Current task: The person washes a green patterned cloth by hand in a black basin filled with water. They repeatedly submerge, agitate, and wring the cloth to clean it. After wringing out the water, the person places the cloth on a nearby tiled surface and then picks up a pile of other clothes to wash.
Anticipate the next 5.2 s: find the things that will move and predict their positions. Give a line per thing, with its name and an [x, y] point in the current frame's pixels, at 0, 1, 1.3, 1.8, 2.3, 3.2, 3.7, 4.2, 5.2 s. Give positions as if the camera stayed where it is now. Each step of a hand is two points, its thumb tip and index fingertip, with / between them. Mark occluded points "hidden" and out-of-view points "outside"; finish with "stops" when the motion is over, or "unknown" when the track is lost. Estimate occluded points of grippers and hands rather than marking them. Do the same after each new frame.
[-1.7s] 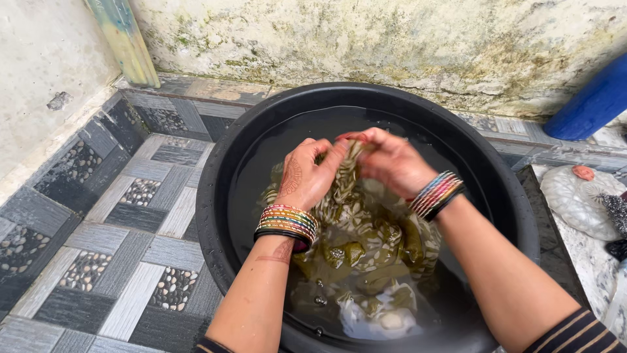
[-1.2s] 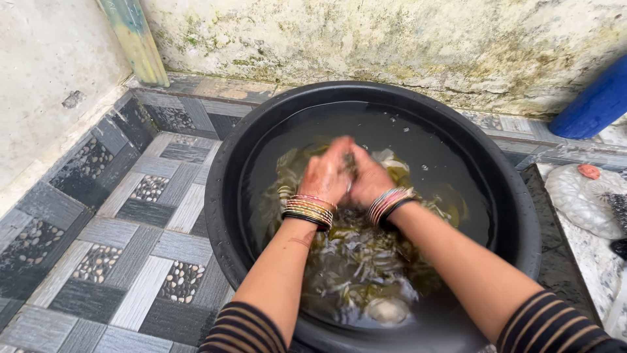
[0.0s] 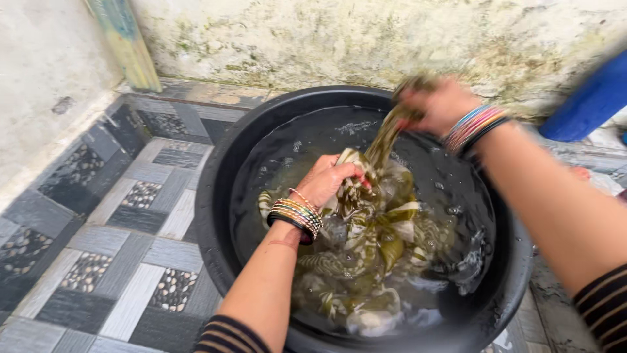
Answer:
green and white patterned cloth: [367, 221] [361, 211] [363, 226] [364, 208] [371, 206] [364, 202] [358, 215] [364, 204] [339, 198]
left hand: [358, 166]/[366, 176] [359, 177]/[339, 194] [366, 202]/[352, 203] [370, 167]/[368, 152] [342, 186]/[338, 190] [330, 216]/[324, 205] [316, 168]/[323, 146] [319, 141]/[318, 136] [298, 70]/[293, 24]
right hand: [393, 117]/[400, 103] [359, 214]/[357, 207] [373, 221]/[369, 218] [386, 23]/[366, 48] [468, 88]/[455, 96] [370, 193]/[387, 181] [363, 160]/[359, 149] [408, 154]/[387, 132] [311, 199]/[310, 184]

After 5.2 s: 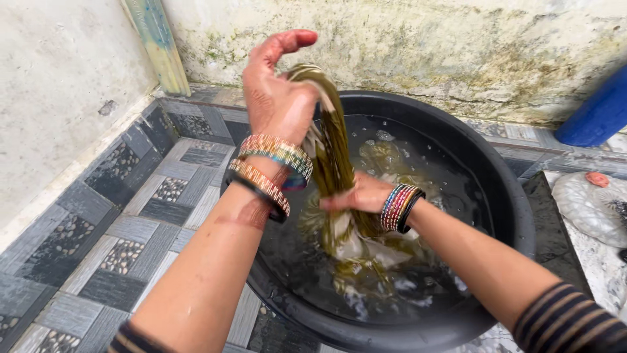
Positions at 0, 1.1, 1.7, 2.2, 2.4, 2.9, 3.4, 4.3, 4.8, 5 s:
green and white patterned cloth: [348, 206] [368, 198] [381, 176] [354, 174] [325, 187] [339, 178] [357, 156] [352, 216] [325, 231] [329, 235]
left hand: [311, 86]/[307, 44] [328, 204]/[322, 182] [332, 160]/[332, 148] [321, 67]/[317, 34] [251, 83]/[244, 62] [279, 160]/[251, 157] [346, 171]/[339, 152] [329, 202]/[316, 171] [318, 231]/[320, 209] [326, 190]/[322, 161]
right hand: [321, 207]/[321, 192] [338, 223]/[328, 160] [410, 136]/[403, 136] [355, 139]/[325, 190] [334, 170]/[329, 235] [382, 67]/[329, 92] [459, 6]/[420, 8] [380, 172]/[404, 163] [369, 215]/[368, 210] [361, 182]/[351, 169]

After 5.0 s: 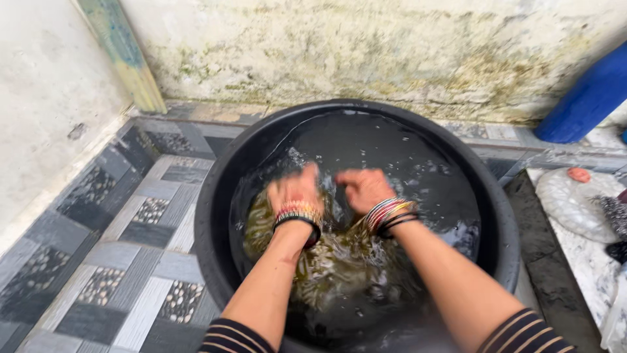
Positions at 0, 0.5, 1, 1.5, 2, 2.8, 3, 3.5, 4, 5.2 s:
green and white patterned cloth: [318, 245] [324, 232] [325, 241] [330, 189] [337, 160] [342, 185] [349, 191] [318, 238] [327, 217] [342, 219]
left hand: [313, 199]/[308, 170] [325, 186]/[325, 158] [337, 224]/[332, 199] [332, 49]/outside [350, 15]/[337, 24] [327, 185]/[320, 169] [330, 181]/[321, 165] [335, 236]/[334, 224] [322, 177]/[314, 147] [331, 163]/[338, 121]
right hand: [348, 190]/[338, 177] [335, 209]/[336, 157] [357, 235]/[345, 199] [330, 65]/[324, 32] unknown

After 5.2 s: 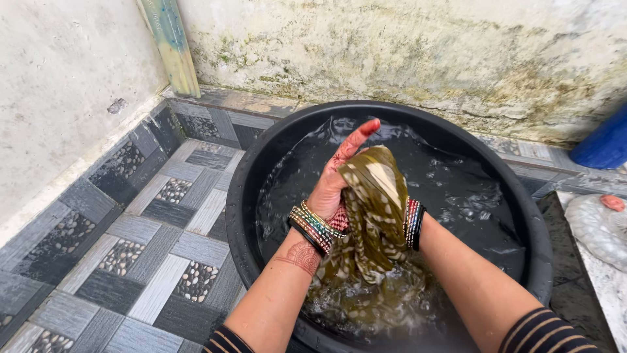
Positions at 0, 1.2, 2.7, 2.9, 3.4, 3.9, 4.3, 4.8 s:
green and white patterned cloth: [370, 226] [386, 232] [410, 197] [412, 190] [380, 205] [404, 170] [414, 179] [370, 211]
left hand: [370, 168]/[377, 125] [369, 231]/[362, 220] [388, 187]/[374, 160] [351, 195]/[352, 192] [361, 269]/[349, 237] [407, 211]/[361, 140] [411, 209]/[388, 157] [362, 216]/[345, 204]
right hand: [384, 159]/[345, 164] [368, 205]/[369, 198] [469, 120]/[422, 122] [494, 118]/[446, 117] [365, 210]/[367, 206] [422, 120]/[400, 121] [486, 113]/[448, 110] [394, 174]/[373, 177]

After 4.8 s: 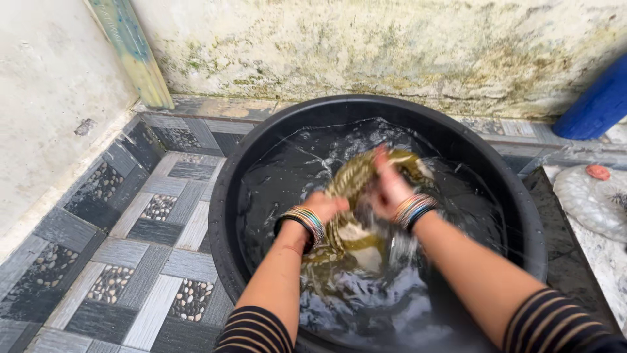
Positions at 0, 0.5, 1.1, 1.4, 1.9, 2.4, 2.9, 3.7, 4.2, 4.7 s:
green and white patterned cloth: [358, 201] [342, 201] [391, 123] [407, 101] [357, 186] [392, 203] [400, 128] [398, 206] [381, 200] [398, 252]
left hand: [350, 206]/[332, 196] [343, 219]/[325, 198] [382, 198]/[365, 156] [377, 215]/[359, 183] [326, 208]/[321, 184] [354, 177]/[348, 172] [331, 154]/[349, 166] [395, 241]/[381, 156] [383, 182]/[369, 153] [394, 171]/[420, 141]
right hand: [379, 161]/[359, 165] [337, 182]/[333, 186] [449, 21]/[406, 24] outside [347, 202]/[351, 202] [386, 204]/[376, 169] [435, 85]/[462, 36] [386, 192]/[387, 157] [367, 216]/[406, 141] [399, 246]/[368, 247]

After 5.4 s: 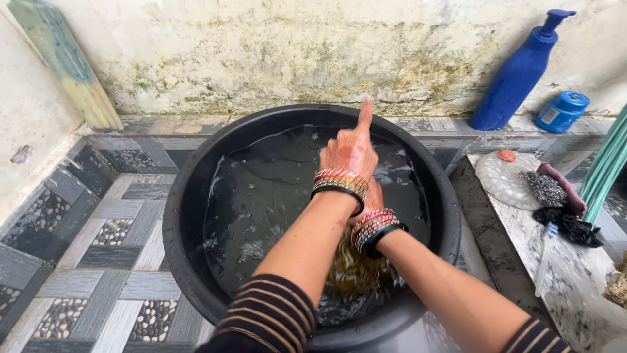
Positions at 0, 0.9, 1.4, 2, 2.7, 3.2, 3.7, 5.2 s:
green and white patterned cloth: [353, 255] [357, 177] [309, 142] [324, 119] [248, 149] [225, 180] [287, 125] hidden
olive green garment with gold border: [617, 282] [617, 282] [617, 282] [617, 282] [617, 282] [617, 282] [617, 282] outside
left hand: [366, 141]/[369, 93] [372, 228]/[373, 199] [354, 157]/[346, 150] [320, 149]/[307, 136] [297, 160]/[292, 169] [276, 170]/[283, 188] [328, 165]/[272, 157] outside
right hand: [335, 195]/[346, 177] [334, 170]/[329, 165] [336, 225]/[304, 210] [298, 190]/[306, 175] [306, 205]/[317, 200] [302, 212]/[316, 199] [315, 215]/[330, 163] outside

